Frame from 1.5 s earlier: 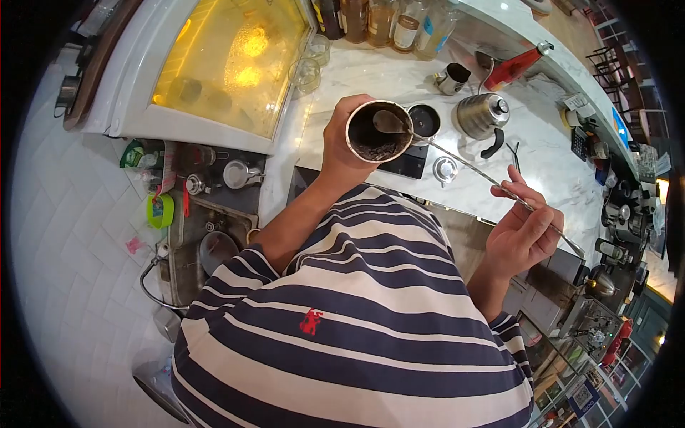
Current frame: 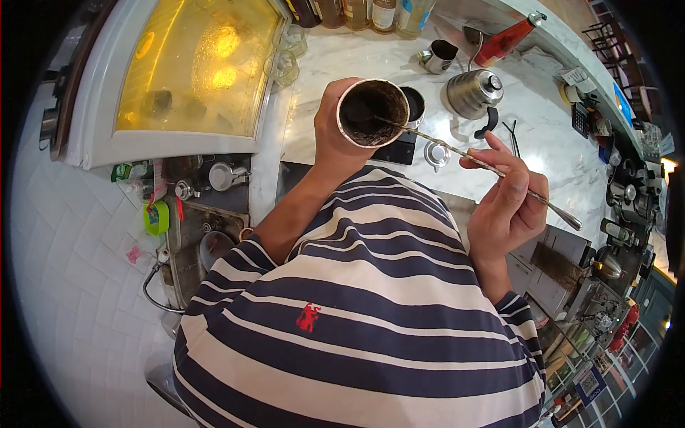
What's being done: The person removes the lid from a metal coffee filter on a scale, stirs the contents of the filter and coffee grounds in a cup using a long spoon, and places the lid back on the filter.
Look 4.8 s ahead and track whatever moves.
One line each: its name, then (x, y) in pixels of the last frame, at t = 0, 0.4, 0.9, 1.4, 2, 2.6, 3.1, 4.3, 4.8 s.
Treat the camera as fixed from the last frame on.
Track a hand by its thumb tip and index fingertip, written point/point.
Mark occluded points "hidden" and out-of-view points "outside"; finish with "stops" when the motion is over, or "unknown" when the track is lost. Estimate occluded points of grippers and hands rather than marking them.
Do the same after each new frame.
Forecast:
paper cup of coffee grounds: (372, 113) (382, 102) (338, 82) (347, 93) (350, 94) (367, 96) (365, 96) (371, 98) (378, 98)
long metal bar spoon: (471, 159) (482, 139) (496, 132) (470, 131) (482, 135) (477, 129) (466, 132) (469, 132) (467, 123)
left hand: (398, 129)/(366, 85) (409, 123)/(375, 72) (364, 99)/(334, 70) (369, 110)/(342, 82) (371, 112)/(345, 82) (394, 116)/(359, 64) (392, 114)/(361, 66) (392, 117)/(366, 70) (398, 121)/(375, 71)
right hand: (519, 172)/(500, 160) (533, 150)/(511, 145) (564, 163)/(546, 156) (496, 142)/(486, 138) (515, 153)/(506, 146) (554, 165)/(532, 152) (522, 155)/(503, 143) (519, 145)/(500, 136) (529, 134)/(508, 133)

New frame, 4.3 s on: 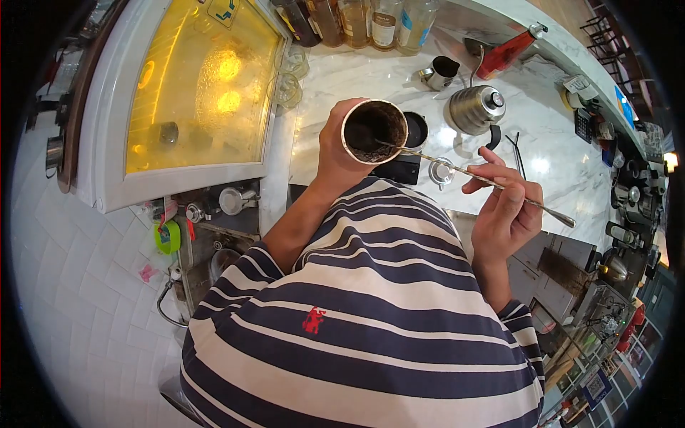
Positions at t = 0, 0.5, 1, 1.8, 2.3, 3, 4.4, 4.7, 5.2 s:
paper cup of coffee grounds: (375, 132) (381, 130) (364, 113) (359, 120) (352, 134) (358, 130) (354, 154) (352, 152) (357, 153)
long metal bar spoon: (469, 173) (468, 156) (492, 151) (486, 158) (481, 165) (476, 173) (444, 229) (439, 223) (454, 220)
left hand: (396, 149)/(369, 104) (401, 152)/(377, 104) (389, 134)/(360, 94) (384, 142)/(357, 107) (378, 156)/(352, 124) (382, 152)/(354, 118) (385, 163)/(335, 119) (382, 160)/(330, 116) (388, 161)/(342, 117)
right hand: (517, 186)/(499, 175) (529, 166)/(508, 164) (555, 173)/(537, 169) (527, 168)/(512, 168) (509, 173)/(496, 169) (502, 183)/(490, 177) (500, 288)/(489, 247) (483, 267)/(477, 231) (497, 247)/(483, 219)

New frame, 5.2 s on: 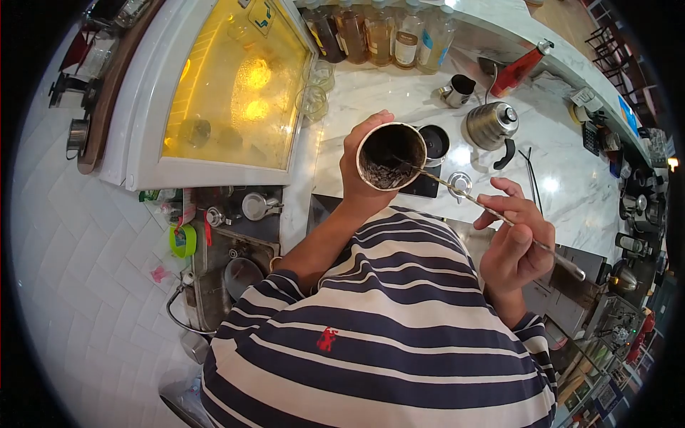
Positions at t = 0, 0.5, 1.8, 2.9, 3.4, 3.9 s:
paper cup of coffee grounds: (391, 156) (401, 157) (379, 137) (405, 137) stops
long metal bar spoon: (485, 208) (490, 186) (496, 171) stops
left hand: (418, 166)/(379, 121) (423, 165)/(390, 122) (398, 153)/(368, 121) (424, 157)/(398, 110) stops
right hand: (523, 229)/(509, 207) (545, 202)/(524, 190) (506, 181)/(508, 181) (545, 200)/(532, 185) (524, 183)/(513, 175) (519, 177)/(506, 169)

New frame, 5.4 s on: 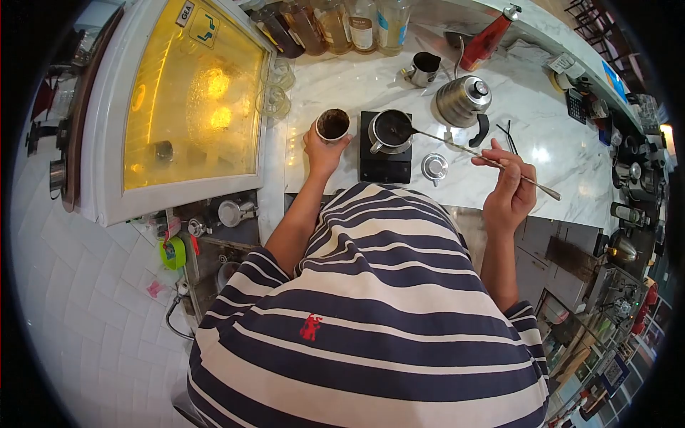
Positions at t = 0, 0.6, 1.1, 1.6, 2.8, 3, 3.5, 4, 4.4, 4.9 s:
long metal bar spoon: (475, 155) (459, 158) (456, 149) (446, 150) (439, 157) (439, 151) (440, 155) (439, 163) (437, 163) (430, 161)
left hand: (350, 139)/(325, 120) (345, 156)/(317, 128) (373, 154)/(365, 144) (374, 155)/(366, 149) (374, 156)/(368, 150) (375, 158)/(369, 151) (373, 157)/(366, 150) (373, 157)/(366, 150) (375, 159)/(367, 152) (379, 155)/(372, 153)
right hand: (514, 165)/(502, 160) (472, 158)/(466, 160) (470, 150)/(464, 151) (447, 149)/(447, 151) (441, 160)/(445, 161) (439, 151)/(440, 153) (444, 157)/(445, 158) (439, 164)/(441, 165) (439, 163)/(439, 165) (429, 164)/(433, 165)

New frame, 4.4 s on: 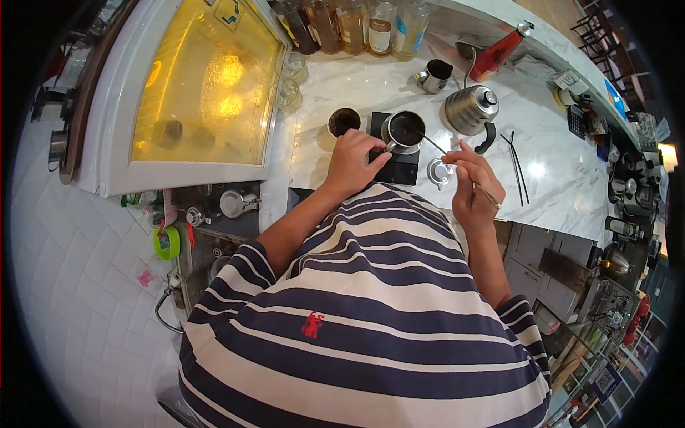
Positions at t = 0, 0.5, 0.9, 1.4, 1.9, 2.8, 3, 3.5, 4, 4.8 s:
right hand: (456, 161)/(456, 163) (446, 161)/(450, 163) (444, 162)/(448, 163) (445, 159)/(448, 160) (450, 163)/(453, 164) (446, 171)/(453, 171) (439, 164)/(442, 162) (448, 164)/(453, 164) stops

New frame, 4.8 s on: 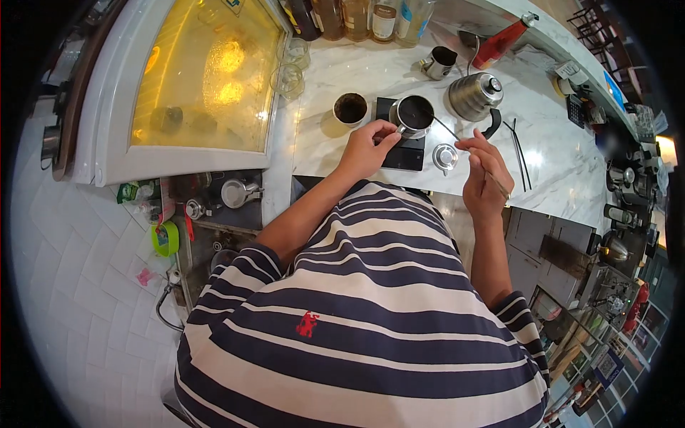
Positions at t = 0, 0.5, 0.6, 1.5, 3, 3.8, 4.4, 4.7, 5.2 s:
long metal bar spoon: (462, 146) (459, 150) (457, 144) (470, 133) (485, 140) (483, 135) (501, 130) (509, 120) (516, 80)
right hand: (467, 149)/(468, 149) (462, 151)/(464, 153) (457, 144)/(460, 144) (467, 137)/(472, 133) (479, 143)/(484, 140) (480, 140)/(484, 137) (505, 132)/(504, 131) (545, 124)/(533, 122) (548, 87)/(537, 87)

